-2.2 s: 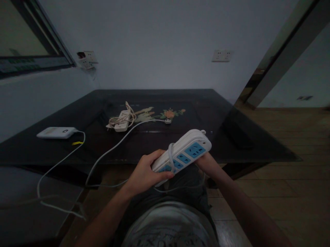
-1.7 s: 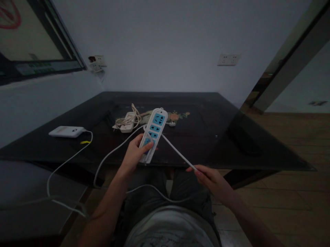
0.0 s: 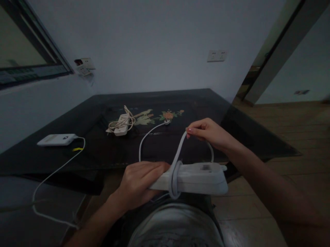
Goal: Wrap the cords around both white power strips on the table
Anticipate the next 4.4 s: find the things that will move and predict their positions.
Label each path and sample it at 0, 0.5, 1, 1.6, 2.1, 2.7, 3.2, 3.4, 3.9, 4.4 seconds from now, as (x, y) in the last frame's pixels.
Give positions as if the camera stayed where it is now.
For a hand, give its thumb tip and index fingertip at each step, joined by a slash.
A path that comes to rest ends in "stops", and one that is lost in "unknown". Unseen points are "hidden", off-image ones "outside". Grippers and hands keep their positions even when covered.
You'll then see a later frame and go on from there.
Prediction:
white power strip with blue sockets and cord: (187, 179) (167, 154) (153, 143) (158, 145) (180, 170) (189, 171) (175, 154) (157, 141) (143, 135) (158, 136)
left hand: (166, 185)/(170, 171) (159, 169)/(155, 156) (153, 152)/(151, 146) (159, 156)/(157, 149) (171, 183)/(173, 167) (173, 179)/(175, 165) (169, 171)/(165, 147) (158, 156)/(153, 142) (145, 141)/(144, 138) (161, 144)/(156, 134)
right hand: (183, 129)/(186, 138) (183, 154)/(188, 167) (185, 162)/(185, 170) (197, 187)/(197, 188) (175, 145)/(178, 149) (180, 150)/(186, 159) unknown

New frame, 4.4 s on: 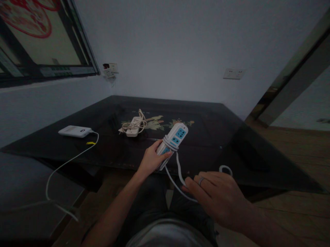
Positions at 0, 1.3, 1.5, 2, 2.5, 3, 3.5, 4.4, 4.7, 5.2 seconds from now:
white power strip with blue sockets and cord: (171, 144) (203, 178) (200, 175) (161, 143) (158, 145) (180, 153) (185, 159) (199, 185) (199, 186) (197, 184)
left hand: (172, 153)/(167, 142) (189, 191)/(189, 160) (190, 191)/(189, 163) (163, 152)/(158, 145) (160, 150)/(155, 145) (178, 168)/(172, 152) (185, 178)/(180, 167) (192, 207)/(183, 185) (188, 204)/(185, 188) (186, 196)/(190, 184)
right hand: (187, 184)/(188, 184) (189, 163)/(194, 170) unknown

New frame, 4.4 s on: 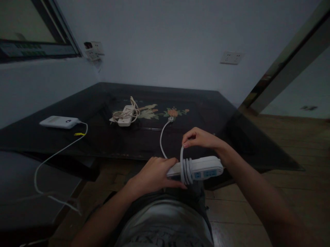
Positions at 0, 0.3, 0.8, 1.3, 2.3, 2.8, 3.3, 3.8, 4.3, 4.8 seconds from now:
white power strip with blue sockets and cord: (193, 169) (193, 171) (190, 169) (189, 148) (181, 121) (165, 115) (151, 121) (161, 133) (146, 125) (142, 125)
left hand: (185, 190)/(177, 170) (181, 188)/(179, 173) (179, 180)/(184, 169) (182, 155)/(181, 150) (176, 130)/(173, 123) (159, 116)/(163, 115) (146, 120)/(152, 121) (152, 136)/(162, 138) (136, 127)/(150, 128) (133, 125)/(146, 127)
right hand: (182, 148)/(183, 149) (180, 149)/(181, 151) (186, 140)/(191, 137) (203, 76)/(205, 83) unknown

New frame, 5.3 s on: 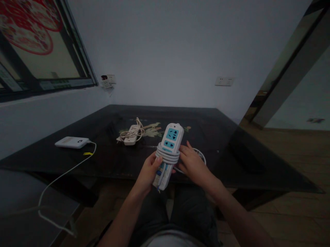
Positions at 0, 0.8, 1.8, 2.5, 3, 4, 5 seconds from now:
white power strip with blue sockets and cord: (169, 154) (174, 159) (150, 144) (164, 148) (177, 158) (174, 154) (179, 168)
left hand: (163, 155)/(166, 154) (175, 173)/(172, 157) (153, 152)/(142, 138) (165, 161)/(155, 143) (173, 173)/(169, 159) (173, 175)/(162, 149) (177, 179)/(177, 163)
right hand: (180, 159)/(174, 150) (180, 161)/(175, 163) (207, 165)/(205, 167) (191, 163)/(189, 166) (169, 140)/(174, 141) (179, 163)/(184, 171) (178, 168)/(181, 167)

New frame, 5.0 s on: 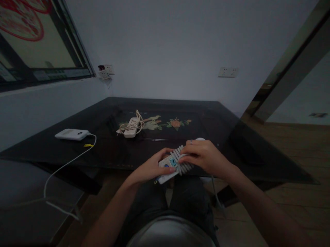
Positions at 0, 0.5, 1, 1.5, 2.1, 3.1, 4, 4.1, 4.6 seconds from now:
white power strip with blue sockets and cord: (178, 160) (184, 170) (189, 179) (192, 181) (191, 177) (191, 157) (147, 132) (148, 133) (164, 144)
left hand: (177, 170)/(176, 155) (176, 183)/(180, 159) (176, 190)/(178, 170) (177, 189)/(179, 174) (178, 189)/(177, 175) (168, 161)/(171, 157) (138, 136)/(138, 137) (141, 137)/(140, 138) (157, 145)/(156, 145)
right hand: (177, 159)/(180, 159) (184, 170)/(188, 165) (180, 174)/(178, 172) (182, 174)/(182, 172) (181, 169)/(181, 169) (187, 173)/(187, 185) (211, 189)/(206, 183) (217, 190)/(211, 181) (241, 189)/(241, 178)

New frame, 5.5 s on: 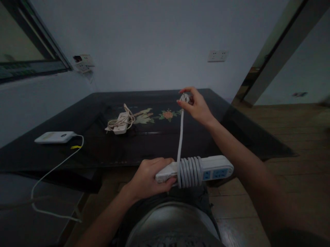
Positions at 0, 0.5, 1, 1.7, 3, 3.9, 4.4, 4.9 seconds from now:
white power strip with blue sockets and cord: (193, 171) (201, 179) (184, 152) (159, 135) (184, 150) (173, 144) (173, 142) (166, 137)
left hand: (173, 178)/(176, 165) (179, 189)/(182, 169) (157, 172)/(151, 152) (150, 144)/(156, 144) (175, 167)/(174, 150) (170, 169)/(162, 147) (175, 168)/(163, 146) (165, 159)/(155, 141)
right hand: (176, 102)/(180, 94) (172, 135)/(173, 133) unknown

